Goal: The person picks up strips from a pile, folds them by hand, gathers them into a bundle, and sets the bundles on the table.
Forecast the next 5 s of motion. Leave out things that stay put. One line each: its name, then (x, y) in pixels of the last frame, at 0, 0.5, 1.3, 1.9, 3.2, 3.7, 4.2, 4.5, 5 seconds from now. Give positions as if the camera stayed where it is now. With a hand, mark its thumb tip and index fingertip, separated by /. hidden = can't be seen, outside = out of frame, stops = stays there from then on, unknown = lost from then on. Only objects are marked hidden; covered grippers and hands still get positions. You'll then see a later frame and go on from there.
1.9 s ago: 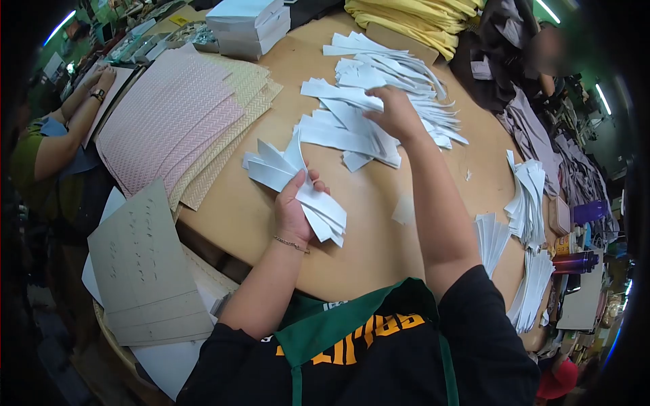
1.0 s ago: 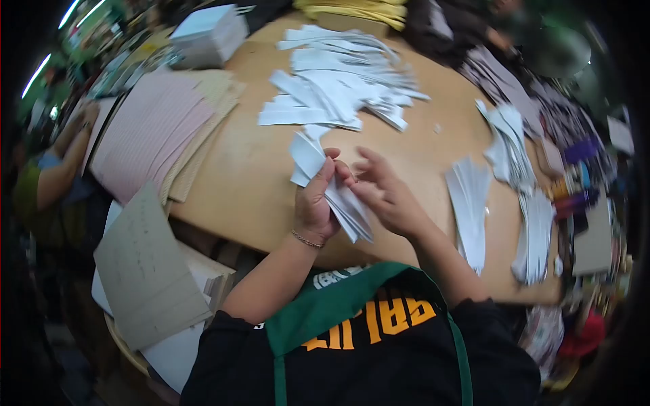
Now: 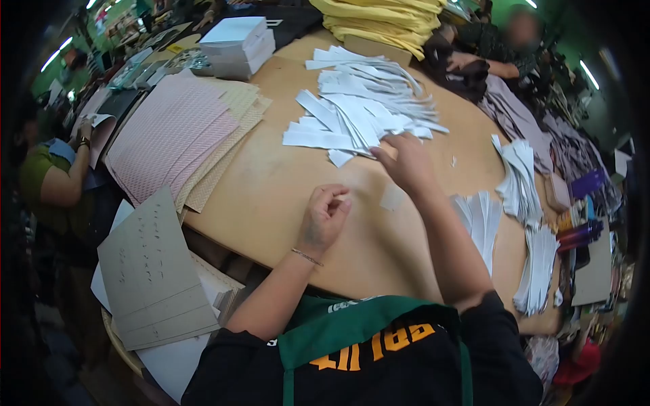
bundle of white strips: hidden (354, 119) (305, 181) (325, 190) (307, 185) (306, 185) (307, 188) (315, 190) (307, 175)
left hand: (347, 203)/(344, 190) (329, 186)/(336, 182) (301, 158)/(315, 157) (312, 163)/(339, 166) (283, 161)/(313, 155) (295, 161)/(306, 156) (294, 158)/(313, 154) (301, 163)/(317, 164) (311, 163)/(315, 151)
right hand: (376, 151)/(389, 140) (369, 123)/(371, 121) (361, 116)/(360, 115) (358, 122)/(362, 122) (315, 176)/(314, 171) (354, 122)/(366, 114) (331, 115)/(326, 101) (354, 179)/(348, 169) (370, 86)/(374, 83)

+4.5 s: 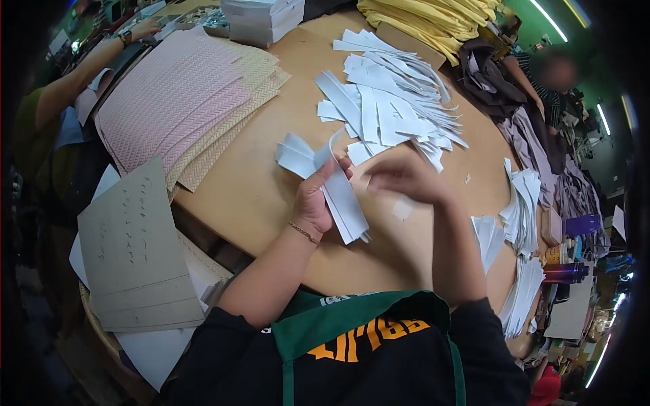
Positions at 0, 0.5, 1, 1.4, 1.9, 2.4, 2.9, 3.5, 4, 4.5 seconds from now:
bundle of white strips: (329, 188) (323, 169) (319, 170) (312, 169) (357, 210) (388, 238) (480, 263) (443, 264) stops
bundle of white strips: hidden hidden hidden hidden hidden hidden hidden hidden (395, 95) (380, 86)
left hand: (321, 157)/(338, 160) (333, 160)/(338, 146) (332, 158)/(335, 145) (314, 149)/(326, 147) (363, 182)/(379, 175) (372, 205)/(400, 204) (486, 232)/(481, 228) unknown
right hand: (377, 186)/(370, 172) (403, 84)/(407, 81) (374, 111)/(393, 106) (377, 74)/(378, 58) (387, 218)/(385, 183) (392, 252)/(401, 226) (476, 300)/(494, 284) (434, 189)/(441, 176) (398, 114)/(412, 107) (379, 97)/(373, 81)

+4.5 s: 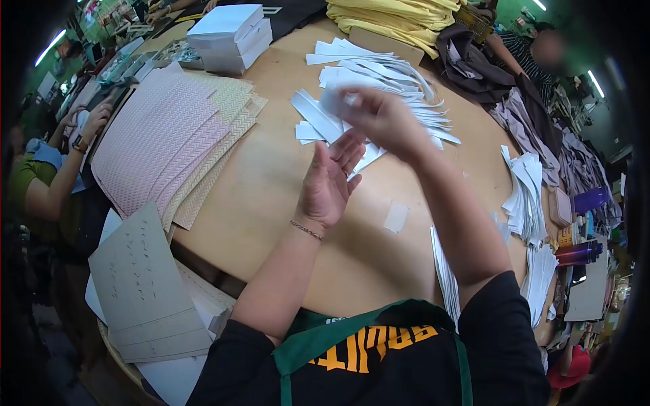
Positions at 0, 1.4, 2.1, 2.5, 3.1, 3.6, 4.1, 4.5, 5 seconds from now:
bundle of white strips: (343, 104) (292, 176) (298, 177) (312, 175) (287, 172) (287, 173) (294, 174) (301, 177) (301, 178)
left hand: (319, 140)/(354, 136) (278, 146)/(290, 141) (279, 148)/(298, 144) (277, 149)/(307, 134) (285, 148)/(292, 140) (284, 149)/(290, 144) (288, 150)/(296, 144) (268, 151)/(300, 144) (283, 149)/(289, 140)
right hand: (343, 116)/(337, 99) (335, 150)/(352, 138) (331, 97)/(339, 87) (316, 198)/(323, 179) (347, 142)/(355, 128) (371, 159)/(370, 143) (362, 166)/(371, 152) (306, 120)/(304, 102) (375, 152)/(380, 139)

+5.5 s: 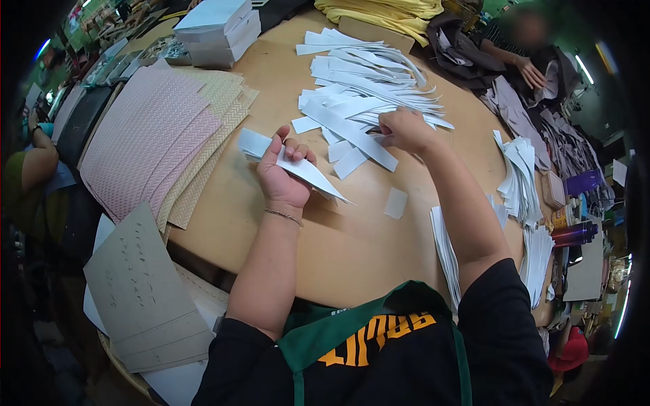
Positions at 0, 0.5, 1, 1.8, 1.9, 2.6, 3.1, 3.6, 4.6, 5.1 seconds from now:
bundle of white strips: (295, 164) (298, 165) (296, 166) (289, 161) (288, 160) (297, 169) (382, 229) (478, 258) hidden hidden
bundle of white strips: hidden hidden hidden hidden hidden hidden hidden hidden (357, 124) (347, 102)
left hand: (277, 138)/(284, 129) (278, 136)/(292, 131) (279, 139)/(287, 134) (280, 135)/(289, 132) (278, 136)/(287, 131) (253, 147)/(300, 129) (370, 192)/(391, 201) (464, 193)/(445, 175) (345, 183)/(345, 173) (344, 181)/(344, 171)
right hand: (390, 144)/(386, 132) (418, 65)/(409, 57) (345, 140)/(357, 128) (369, 94)/(374, 84) (371, 91)/(372, 82) (287, 108)/(289, 107) (390, 253)/(392, 218) (474, 280)/(485, 262) (436, 188)/(442, 168) (367, 116)/(367, 100)

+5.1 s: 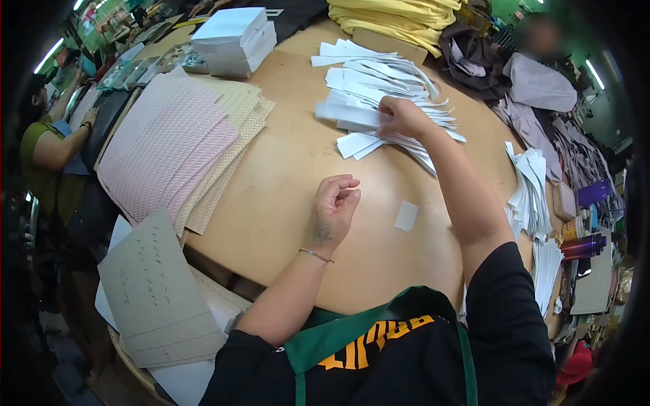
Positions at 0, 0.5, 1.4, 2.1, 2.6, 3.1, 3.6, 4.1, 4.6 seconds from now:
bundle of white strips: (361, 117) (385, 95) (311, 191) (312, 182) (316, 189) (319, 189) (329, 192) (321, 190) (322, 190)
left hand: (356, 194)/(356, 185) (351, 191)/(353, 181) (299, 164)/(313, 162) (312, 164)/(329, 154) (314, 167)/(324, 165) (313, 165)/(327, 164) (321, 166)/(331, 163) stops
right hand: (380, 130)/(380, 113) (394, 112)/(394, 104) (378, 115)/(391, 111) (333, 201)/(321, 186) (392, 138)/(395, 123) (391, 116)/(392, 104) (374, 149)/(380, 144) (395, 135)/(397, 127) (384, 95)/(390, 95)

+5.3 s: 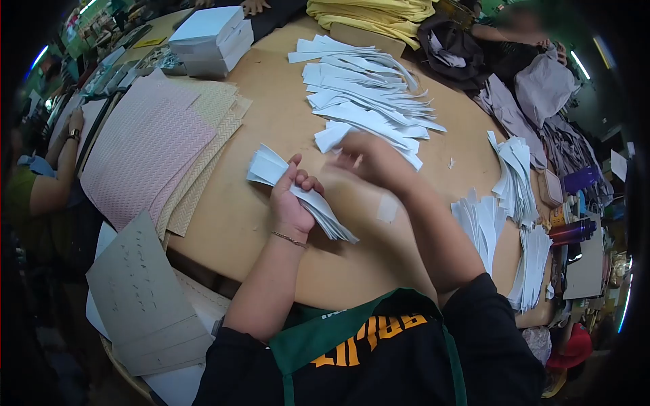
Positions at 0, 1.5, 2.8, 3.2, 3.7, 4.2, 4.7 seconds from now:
bundle of white strips: (301, 190) (321, 195) (475, 220) (475, 220) hidden hidden hidden
bundle of white strips: hidden hidden (381, 130) (349, 161) (328, 189) stops
left hand: (291, 164)/(297, 158) (334, 179)/(337, 178) (372, 203)/(370, 190) (366, 172)/(374, 166) (318, 159)/(336, 160) (319, 154)/(340, 159) (281, 156)/(323, 141)
right hand: (335, 169)/(336, 154) (356, 236)/(373, 191) (382, 156)/(396, 134) (379, 156)/(377, 149) (370, 100)/(375, 90) (369, 89)/(375, 79) (339, 164)/(332, 167)

